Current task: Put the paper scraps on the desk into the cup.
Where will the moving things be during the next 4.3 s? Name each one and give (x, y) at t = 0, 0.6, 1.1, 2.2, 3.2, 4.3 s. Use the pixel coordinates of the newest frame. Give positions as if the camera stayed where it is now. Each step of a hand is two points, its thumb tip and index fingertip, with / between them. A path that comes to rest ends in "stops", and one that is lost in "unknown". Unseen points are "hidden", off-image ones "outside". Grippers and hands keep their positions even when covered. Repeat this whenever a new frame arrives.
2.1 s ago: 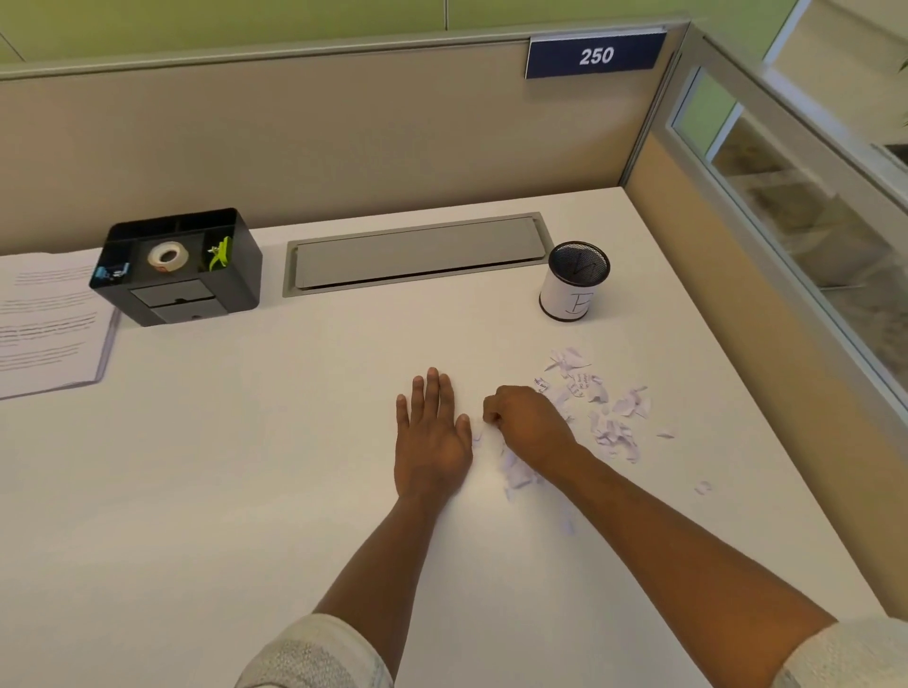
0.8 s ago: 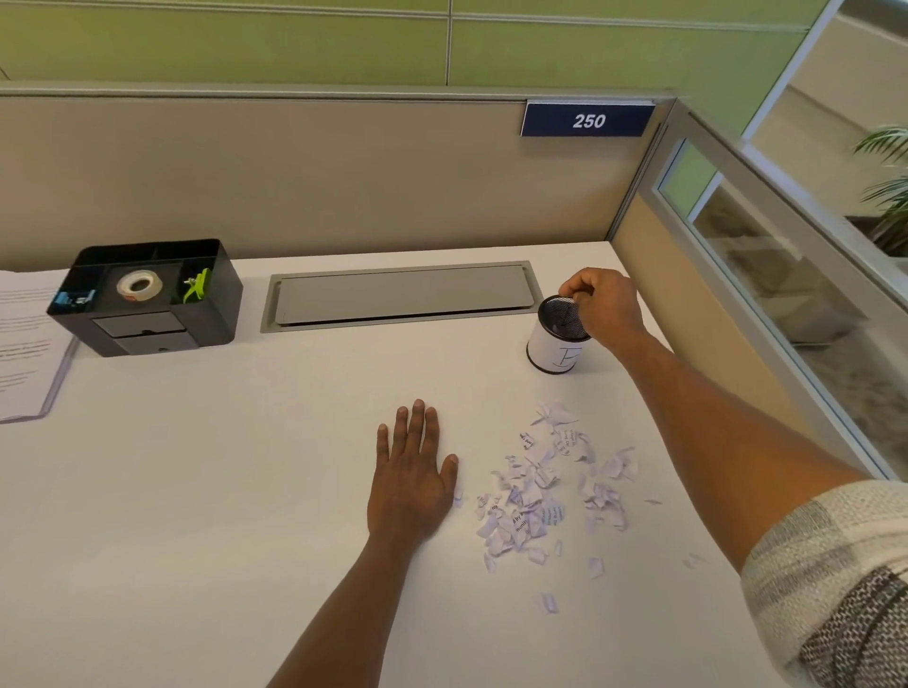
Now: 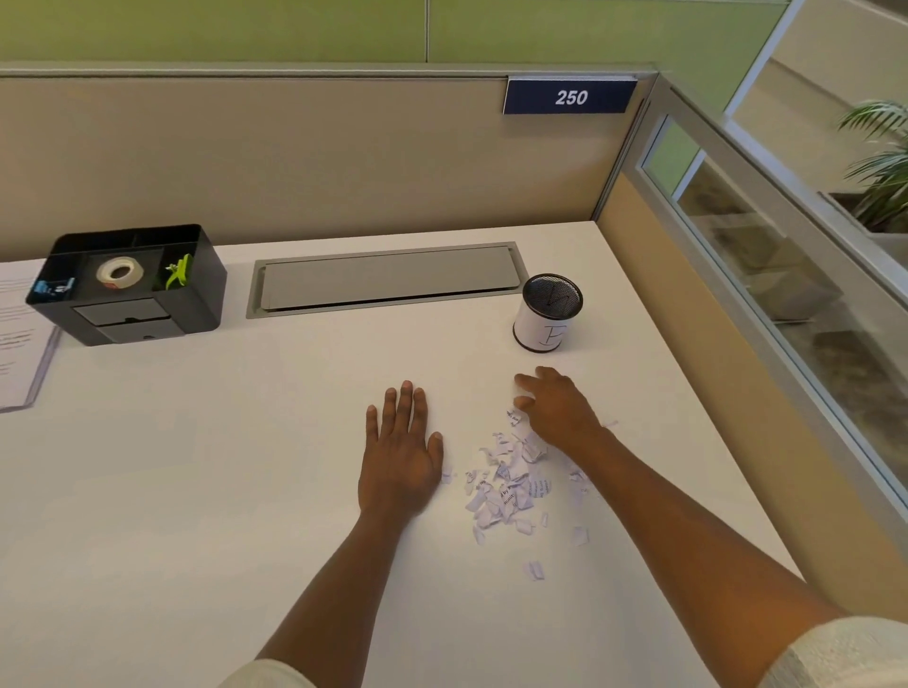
small bunch of paper scraps: (518, 407) (504, 416) (545, 333) (550, 279) hidden hidden
bunch of paper scraps: (516, 443) (516, 443) (516, 443) (516, 443) (508, 437) (545, 349)
right hand: (521, 399)/(518, 379) (527, 424)/(514, 420) (558, 328)/(541, 323) (583, 284)/(557, 277) (512, 437)/(497, 417) (536, 333)/(536, 329)

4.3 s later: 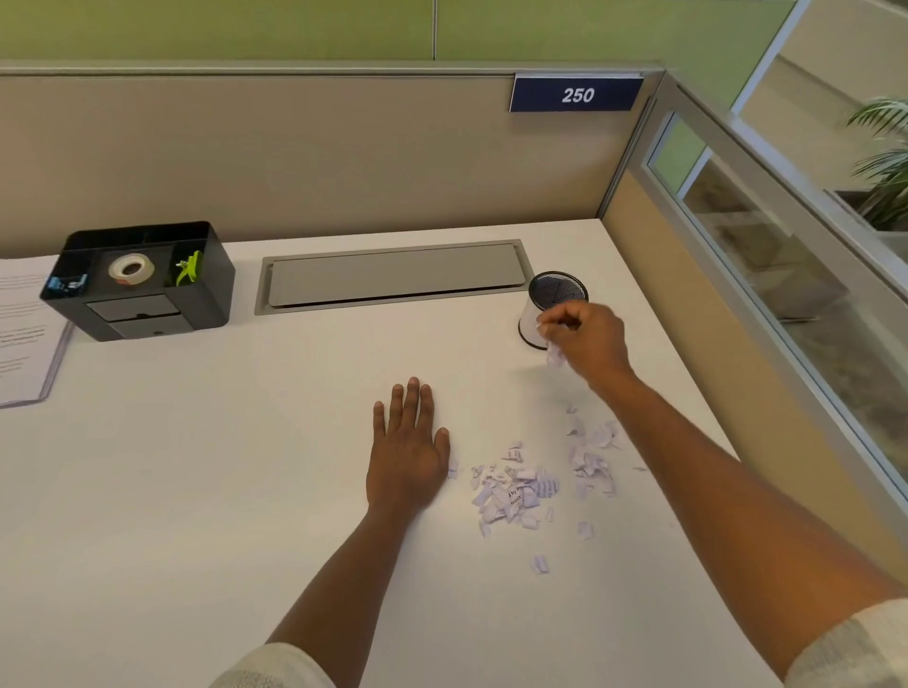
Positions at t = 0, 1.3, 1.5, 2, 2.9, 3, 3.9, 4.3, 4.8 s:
bunch of paper scraps: (552, 345) (565, 283) (562, 297) hidden hidden hidden hidden hidden hidden
small paper scrap: (454, 471) (454, 471) (454, 471) (454, 471) (444, 474) (444, 476) (535, 307) (564, 279) hidden
right hand: (542, 330)/(542, 326) (585, 278)/(556, 272) (585, 294)/(558, 285) (570, 304)/(549, 294) (457, 473)/(448, 469) (461, 474)/(452, 477) (537, 304)/(536, 293) (582, 278)/(561, 270) (534, 346)/(519, 337)

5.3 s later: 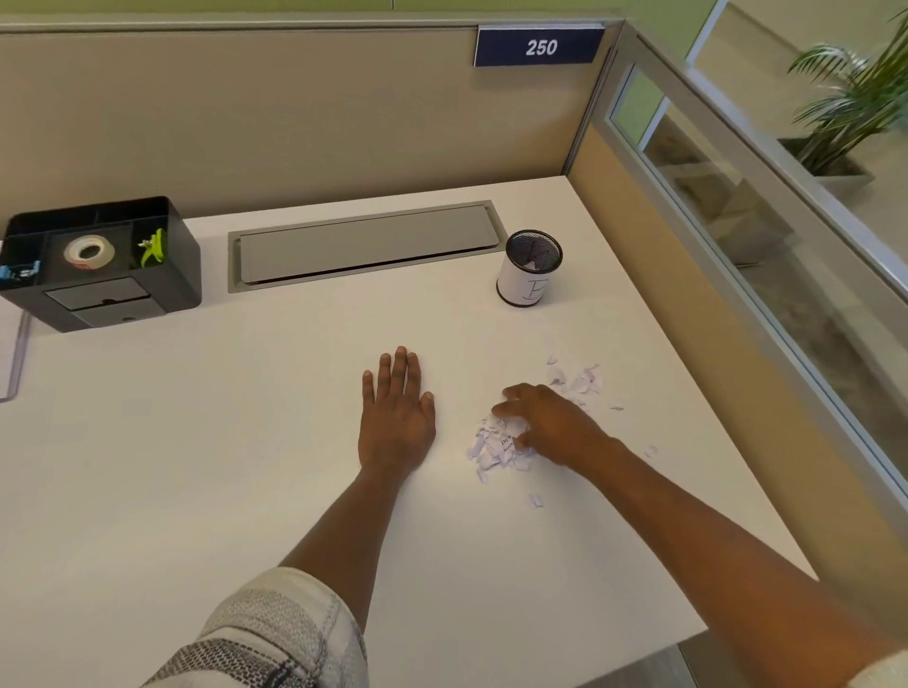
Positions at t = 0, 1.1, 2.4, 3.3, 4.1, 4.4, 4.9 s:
bunch of paper scraps: (516, 427) (526, 327) (543, 232) hidden hidden hidden hidden
clump of paper scraps: (492, 448) (492, 448) (492, 448) (487, 440) (494, 421) (498, 373) (538, 240)
right hand: (525, 439)/(498, 410) (526, 326)/(519, 327) (558, 229)/(537, 230) (478, 451)/(470, 420) (503, 419)/(489, 421) (502, 364)/(492, 360) (540, 232)/(534, 232)

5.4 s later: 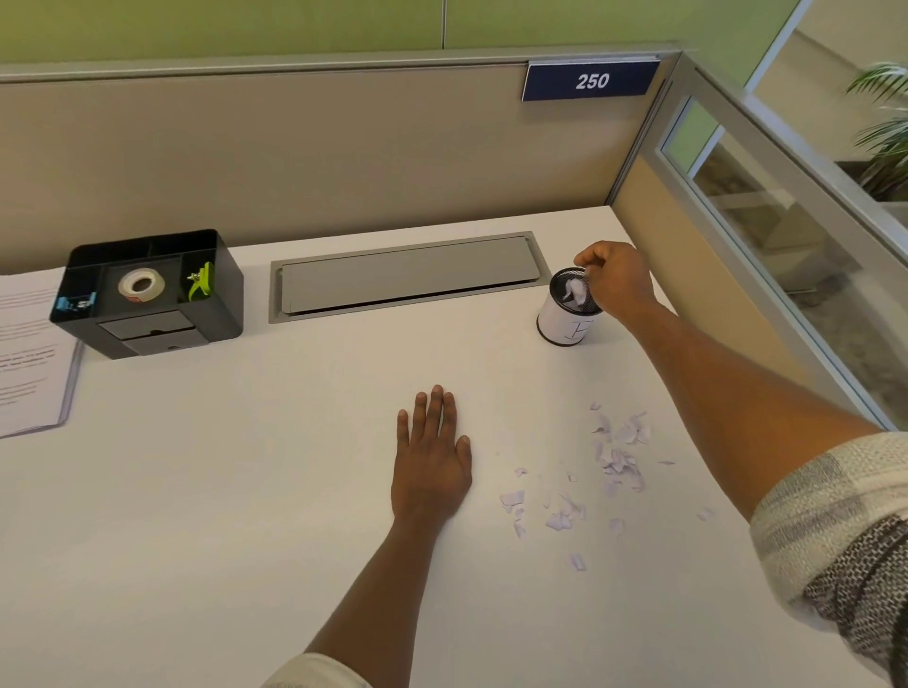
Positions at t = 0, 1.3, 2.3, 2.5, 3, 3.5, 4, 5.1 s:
few paper scraps: (514, 506) (519, 513) (493, 481) (496, 467) (541, 416) (590, 277) hidden hidden
left hand: (457, 436)/(442, 394) (458, 438)/(443, 398) (458, 437)/(441, 396) (458, 437)/(441, 396) (456, 440)/(442, 399) (458, 437)/(443, 396) (459, 436)/(443, 394) (468, 455)/(443, 413)
right hand: (600, 270)/(581, 266) (523, 526)/(505, 478) (509, 482)/(498, 484) (512, 471)/(500, 471) (541, 412)/(539, 400) (594, 278)/(585, 269) (619, 272)/(601, 265) (547, 519)/(522, 482)

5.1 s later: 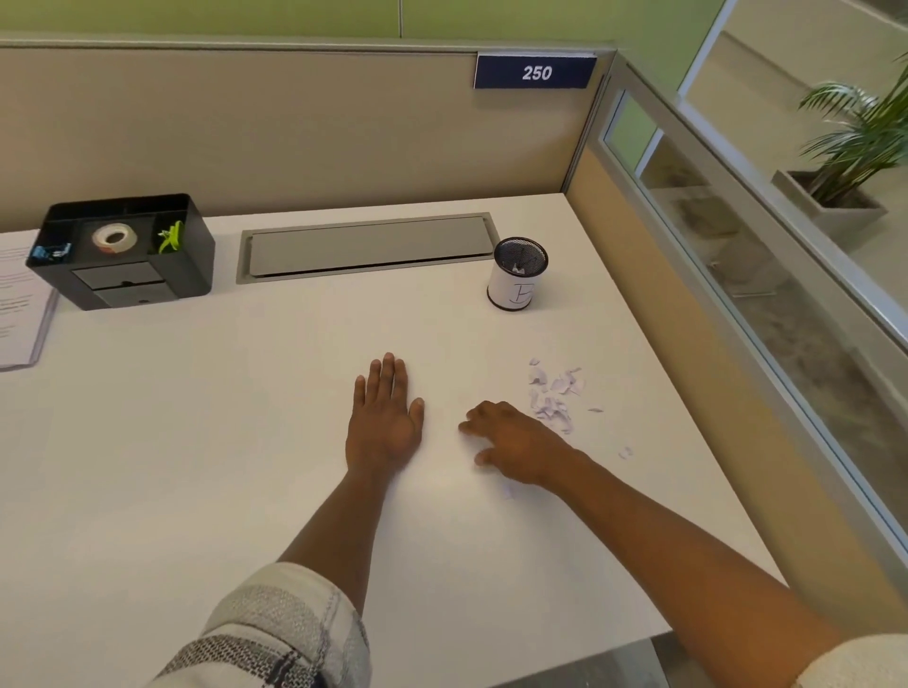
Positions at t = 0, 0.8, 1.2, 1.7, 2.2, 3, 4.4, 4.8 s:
small bunch of paper scraps: hidden (483, 447) (493, 415) (521, 287) (521, 241) hidden hidden hidden
right hand: (481, 454)/(462, 424) (501, 450)/(493, 450) (501, 414)/(490, 414) (521, 285)/(521, 281) (530, 240)/(522, 241) (524, 271)/(518, 268) (545, 486)/(518, 474) (509, 503)/(502, 465)

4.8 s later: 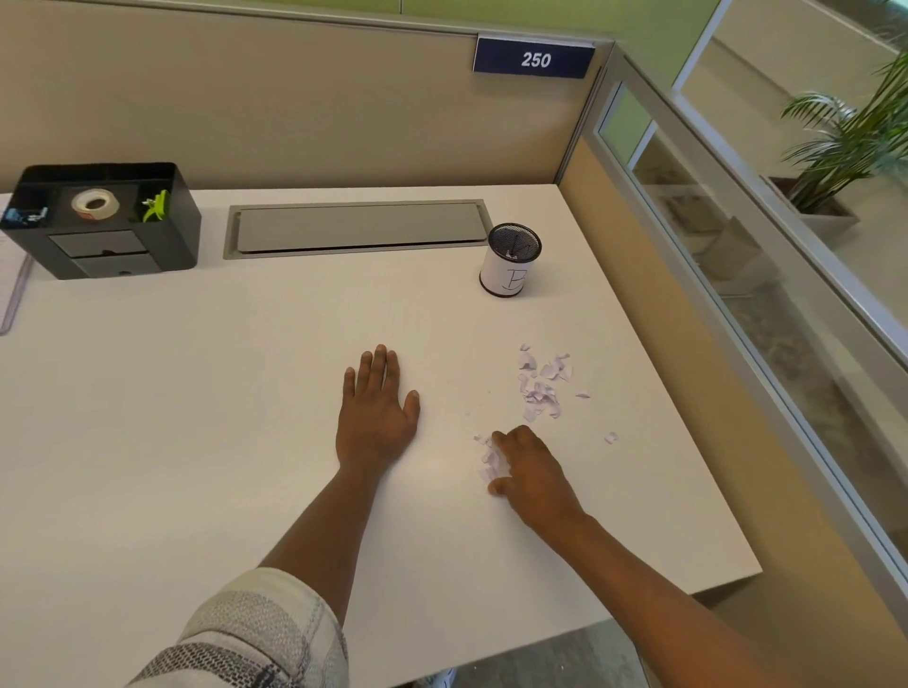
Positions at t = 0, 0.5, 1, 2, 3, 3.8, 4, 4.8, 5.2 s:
few paper scraps: (494, 462) (463, 436) (450, 441) (509, 313) (533, 217) hidden hidden hidden hidden
tiny paper scraps: hidden hidden hidden (472, 400) (472, 400) (472, 400) (472, 400) (454, 385) (444, 392)
right hand: (497, 483)/(491, 446) (488, 415)/(475, 414) (464, 441)/(449, 431) (507, 311)/(510, 299) (539, 215)/(534, 208) (532, 241)/(518, 233) (498, 330)/(480, 324) (467, 389)/(450, 383) (455, 391)/(448, 390)

